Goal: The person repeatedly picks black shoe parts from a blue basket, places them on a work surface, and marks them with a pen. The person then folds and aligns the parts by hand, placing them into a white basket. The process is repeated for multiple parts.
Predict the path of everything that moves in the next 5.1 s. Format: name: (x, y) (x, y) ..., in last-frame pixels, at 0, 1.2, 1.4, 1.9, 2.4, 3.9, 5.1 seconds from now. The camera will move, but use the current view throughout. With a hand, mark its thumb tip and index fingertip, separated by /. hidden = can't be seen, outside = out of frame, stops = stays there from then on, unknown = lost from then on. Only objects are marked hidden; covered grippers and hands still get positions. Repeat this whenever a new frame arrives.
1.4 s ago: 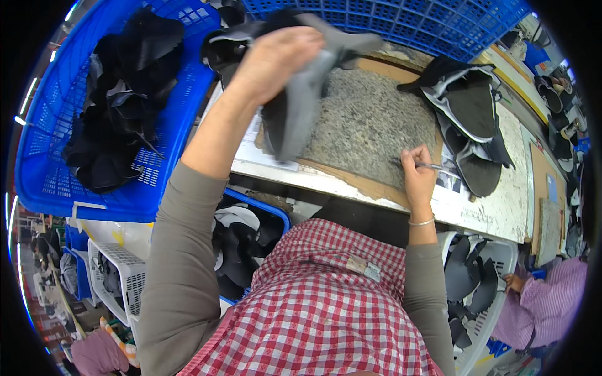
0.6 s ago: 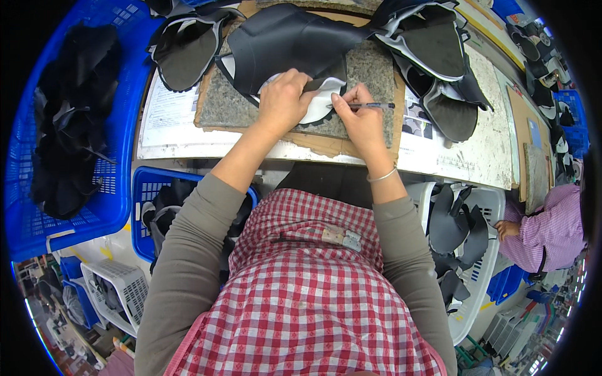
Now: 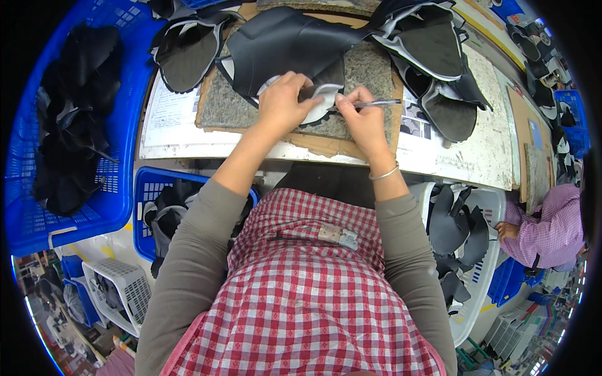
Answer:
pen: (369, 104) (372, 117) (361, 113) (354, 109) (376, 113) (334, 91) (363, 120)
black shoe upper with white lining: (290, 58) (338, 34) stops
black shoe upper with white lining: (187, 52) (185, 53) (186, 50) (187, 31) (254, 71) (250, 63) (404, 16)
left hand: (317, 98)/(308, 88) (189, 96)/(184, 75) (172, 101)/(182, 73) (180, 49)/(183, 37) (302, 115)/(311, 91) (205, 39)/(186, 18) (177, 14)/(171, 8)
right hand: (338, 98)/(347, 108) (338, 110)/(348, 118) (335, 108)/(344, 113) (330, 105)/(340, 108) (341, 102)/(350, 112) (312, 86)/(322, 93) (323, 113)/(336, 119)

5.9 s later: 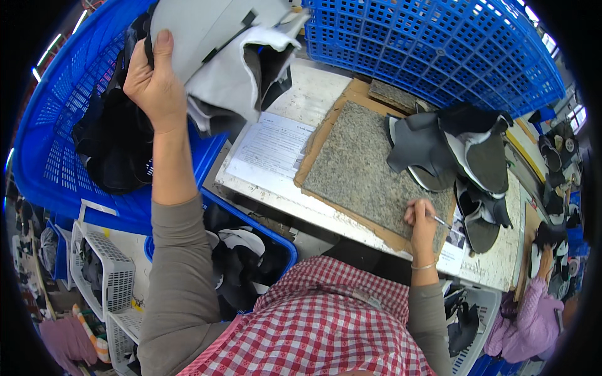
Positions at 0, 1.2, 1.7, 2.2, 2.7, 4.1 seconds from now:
pen: (437, 220) (413, 212) (400, 201) (407, 202) (411, 212) (428, 226)
black shoe upper with white lining: (246, 80) (367, 136) (368, 142) (367, 141) (481, 150) (481, 150)
black shoe upper with pale grey lining: (202, 28) hidden hidden hidden (340, 138) (400, 110)
left hand: (166, 35)/(172, 38) (380, 176)/(393, 170) (383, 169)/(391, 164) (379, 171)/(386, 166) (337, 108)/(339, 77) (206, 52)/(196, 35)
right hand: (419, 199)/(408, 203) (391, 200)/(391, 200) (382, 187)/(390, 196) (389, 190)/(395, 199) (390, 197)/(397, 204) (411, 213)/(412, 218)

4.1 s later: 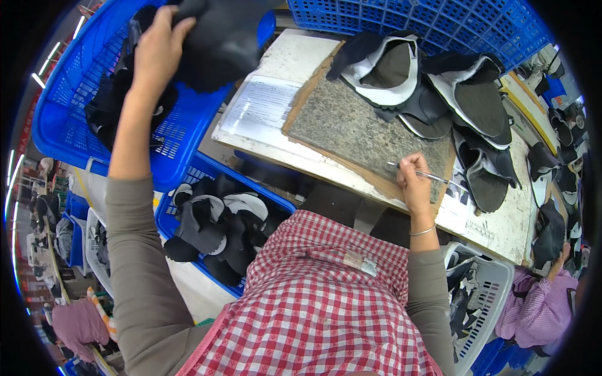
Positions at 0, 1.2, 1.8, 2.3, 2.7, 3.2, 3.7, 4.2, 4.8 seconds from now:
pen: (423, 174) (424, 176) (408, 158) (407, 156) (418, 167) (394, 158) (388, 158) (392, 160) (412, 165)
glossy black shoe upper: (218, 39) (366, 105) (352, 103) (353, 104) (361, 103) (329, 96) (433, 64) (411, 74) (411, 74)
large blue plastic basket: (132, 94) (132, 94) (132, 94) (132, 94) (132, 94) (132, 94) (132, 94) (132, 94) (143, 88)
left hand: (190, 23)/(182, 12) (357, 151)/(365, 143) (379, 137)/(379, 124) (379, 137)/(379, 125) (382, 142)/(381, 128) (287, 66)/(291, 49) (389, 68)/(428, 58) (236, 134)/(226, 121) (137, 163)/(111, 173)
right hand: (403, 159)/(406, 165) (411, 159)/(408, 157) (386, 143)/(394, 155) (384, 144)/(392, 155) (397, 146)/(401, 156) (381, 146)/(386, 151) (375, 149)/(381, 152) (379, 150)/(383, 153) (390, 150)/(396, 159)

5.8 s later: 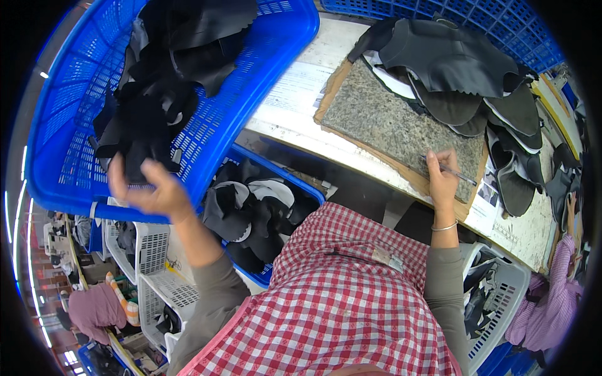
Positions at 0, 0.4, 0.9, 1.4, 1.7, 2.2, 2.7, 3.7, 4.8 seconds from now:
pen: (451, 172) (451, 178) (448, 173) (445, 153) (421, 136) (417, 137) (432, 143) (430, 150) (409, 125)
black shoe upper with olive and white lining: (207, 23) (211, 19) (206, 10) (360, 91) (358, 93) (357, 96) (361, 85) (349, 50) hidden
black shoe upper with orange logo: hidden hidden hidden hidden hidden hidden (219, 37) (214, 42) (414, 60)
left hand: (151, 157)/(132, 154) (234, 14)/(239, 20) (300, 27)/(299, 11) (381, 126)/(378, 110) (379, 118)/(377, 107) (380, 118)/(378, 106) (337, 59)/(319, 50) (201, 63)/(197, 69) (425, 23)/(436, 24)
right hand: (428, 151)/(434, 161) (428, 159)/(434, 167) (428, 154)/(434, 163) (418, 137)/(423, 143) (390, 126)/(399, 133) (390, 128)/(399, 137) (406, 130)/(412, 140) (403, 137)/(411, 147) (384, 105)/(413, 83)

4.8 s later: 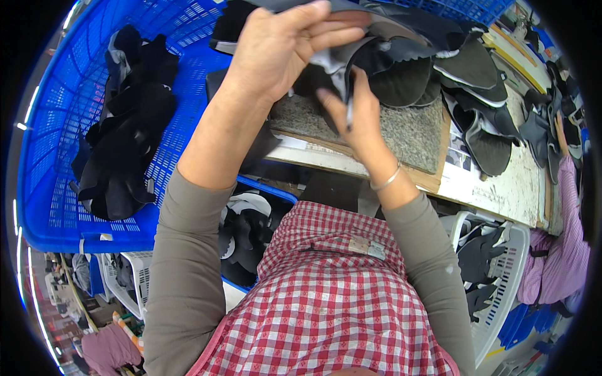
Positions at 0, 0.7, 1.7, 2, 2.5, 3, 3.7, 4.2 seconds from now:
pen: (350, 108) (419, 107) (419, 117) (392, 135) (390, 130) (404, 130) (336, 121) (335, 122)
black shoe upper with orange logo: (329, 42) (337, 58) (328, 70) (323, 77) (326, 80) (326, 76) (307, 78) (307, 76)
glossy black shoe upper: (243, 127) (218, 85) (221, 103) (221, 103) (221, 103) (221, 103) (220, 102) (218, 98)
left hand: (319, 3)/outside (178, 98)/(173, 73) (350, 135)/(349, 109) (348, 116)/(345, 105) (349, 113)/(346, 101) (347, 119)/(341, 101) (232, 129)/(214, 123) (210, 119)/(207, 122)
right hand: (319, 95)/(346, 66) (371, 79)/(376, 63) (409, 90)/(395, 85) (366, 121)/(369, 126) (362, 123)/(371, 129) (383, 116)/(385, 124) (316, 116)/(324, 91) (315, 119)/(323, 91)

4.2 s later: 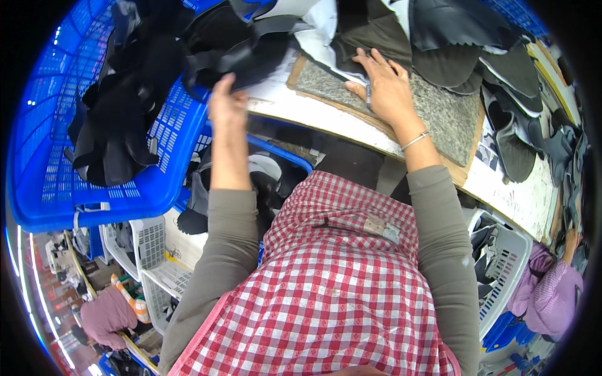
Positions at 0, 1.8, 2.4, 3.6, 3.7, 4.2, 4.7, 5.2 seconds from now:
pen: (368, 92) (434, 116) (435, 108) (421, 131) (395, 135) (350, 69) (363, 83) (472, 118)
black shoe upper with orange logo: (350, 38) (305, 13) (305, 13) outside outside outside outside outside
glossy black shoe upper: (235, 52) (355, 61) (355, 57) (361, 54) (355, 50) (317, 14) (316, 22) outside
glossy black shoe upper: hidden hidden hidden (145, 22) (145, 22) (145, 22) (111, 60) (319, 55)
left hand: (225, 74)/(221, 77) (393, 114)/(377, 89) (390, 112)/(381, 89) (290, 5)/outside (287, 9)/(267, 3) outside (84, 71)/(72, 78) (361, 95)/(357, 83)
right hand: (346, 85)/(358, 57) (405, 104)/(414, 111) (405, 98)/(414, 105) (395, 116)/(406, 94) (377, 126)/(384, 98) (337, 58)/(345, 43) (345, 68)/(349, 53) (459, 89)/(442, 83)

